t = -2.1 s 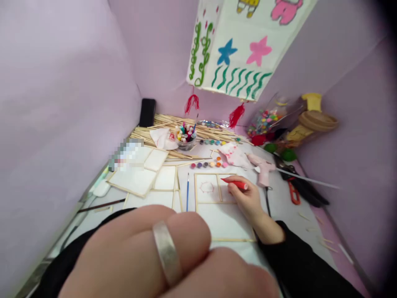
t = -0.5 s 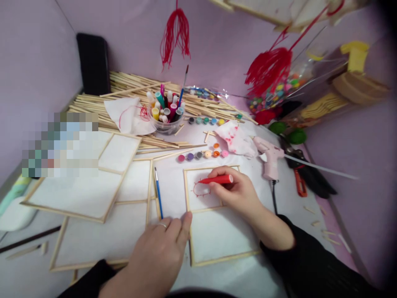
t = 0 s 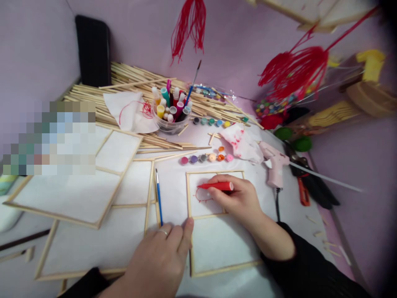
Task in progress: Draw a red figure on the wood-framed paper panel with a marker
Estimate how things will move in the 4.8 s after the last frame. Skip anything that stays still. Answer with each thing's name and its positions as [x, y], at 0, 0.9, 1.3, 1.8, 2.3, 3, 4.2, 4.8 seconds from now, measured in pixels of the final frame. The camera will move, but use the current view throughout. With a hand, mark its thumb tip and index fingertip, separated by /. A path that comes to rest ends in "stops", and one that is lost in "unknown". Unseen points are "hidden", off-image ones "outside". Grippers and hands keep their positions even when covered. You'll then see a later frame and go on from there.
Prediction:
right hand: [210, 188]/[207, 186] [208, 187]/[206, 183] [209, 186]/[207, 182] [211, 184]/[210, 180] [211, 186]/[209, 182] [212, 184]/[210, 181] [218, 189]/[217, 187] [213, 190]/[212, 189]

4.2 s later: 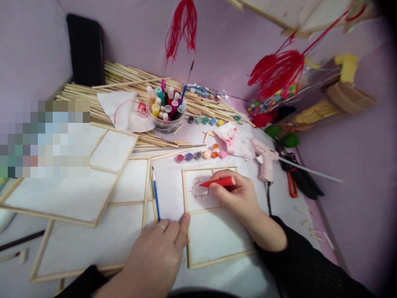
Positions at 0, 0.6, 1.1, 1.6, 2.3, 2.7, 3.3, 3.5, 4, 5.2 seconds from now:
red marker: [219, 182] [214, 185] [239, 173] [242, 175] [246, 180] [239, 180] [227, 179] [229, 179] [210, 188] [216, 178]
left hand: [172, 238]/[186, 218] [171, 239]/[186, 219] [176, 235]/[187, 218] [179, 234]/[187, 217] [179, 232]/[186, 215] [186, 227]/[186, 220] [187, 228]/[187, 214] [185, 229]/[187, 215] [185, 229]/[187, 216] [185, 232]/[187, 217]
right hand: [213, 184]/[212, 183] [208, 185]/[207, 184] [238, 167]/[235, 171] unknown

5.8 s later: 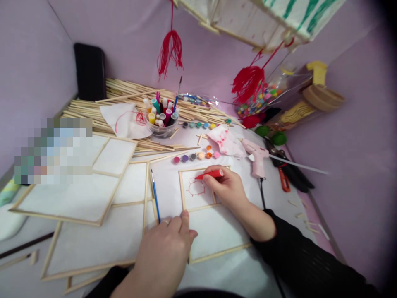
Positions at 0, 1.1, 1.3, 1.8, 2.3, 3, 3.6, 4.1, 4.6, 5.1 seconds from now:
red marker: [210, 175] [212, 173] [212, 174] [214, 173] [214, 173] [217, 173] [217, 175] [214, 173] [216, 173] [224, 173]
right hand: [204, 176]/[205, 175] [207, 175]/[206, 174] [206, 175]/[206, 174] [209, 174]/[209, 173] [210, 174]/[209, 174] [212, 174]/[211, 174] [211, 176]/[211, 176] [209, 175]/[209, 174] [210, 174]/[210, 174] [219, 171]/[219, 172]

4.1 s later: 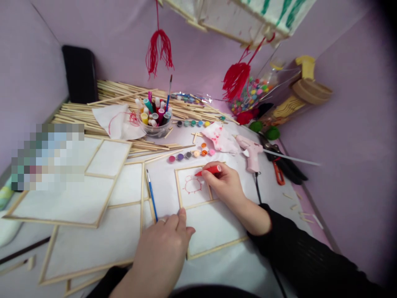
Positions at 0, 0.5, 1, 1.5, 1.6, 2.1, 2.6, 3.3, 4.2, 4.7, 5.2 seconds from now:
red marker: [209, 171] [211, 171] [219, 170] [218, 175] [216, 177] [214, 177] [214, 177] [217, 178] stops
right hand: [204, 172]/[204, 172] [206, 171]/[205, 171] [214, 168]/[214, 169] [211, 180]/[211, 175] [210, 179]/[209, 176] [208, 180]/[206, 176] [208, 180]/[207, 177] stops

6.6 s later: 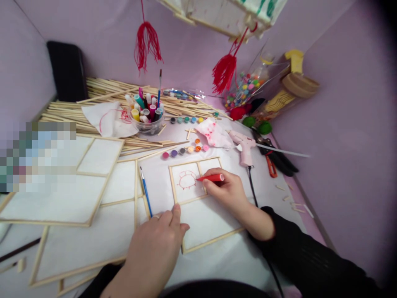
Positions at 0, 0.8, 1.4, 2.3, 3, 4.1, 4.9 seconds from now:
red marker: [212, 178] [212, 180] [212, 182] [211, 182] [242, 162] [231, 223] [250, 175]
wood-framed paper panel with red drawing: [205, 200] [205, 200] [205, 200] [205, 200] [205, 200] [208, 229] [210, 205]
left hand: [176, 225]/[178, 207] [176, 224]/[178, 207] [177, 225]/[178, 207] [177, 226]/[178, 208] [173, 224]/[176, 208] [166, 196]/[169, 195] [169, 233]/[163, 240]
right hand: [205, 181]/[203, 179] [206, 182]/[204, 181] [206, 184]/[204, 184] [204, 185]/[202, 184] [234, 164]/[234, 162] [236, 239]/[223, 245] [245, 196]/[240, 190]

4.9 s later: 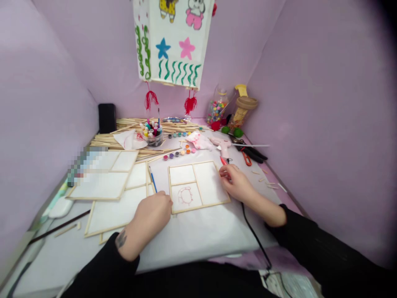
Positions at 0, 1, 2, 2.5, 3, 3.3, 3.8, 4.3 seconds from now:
red marker: [224, 162] [205, 163] [202, 171] [202, 172] [203, 170] stops
wood-framed paper panel with red drawing: [198, 185] [187, 169] stops
left hand: [169, 202]/[167, 211] [179, 199]/[181, 199] [176, 203]/[183, 206] [177, 203]/[182, 206] [177, 199]/[183, 204] stops
right hand: [224, 178]/[219, 173] [202, 163]/[201, 163] [199, 173]/[198, 172] [198, 174]/[197, 173] [198, 173]/[197, 172] stops

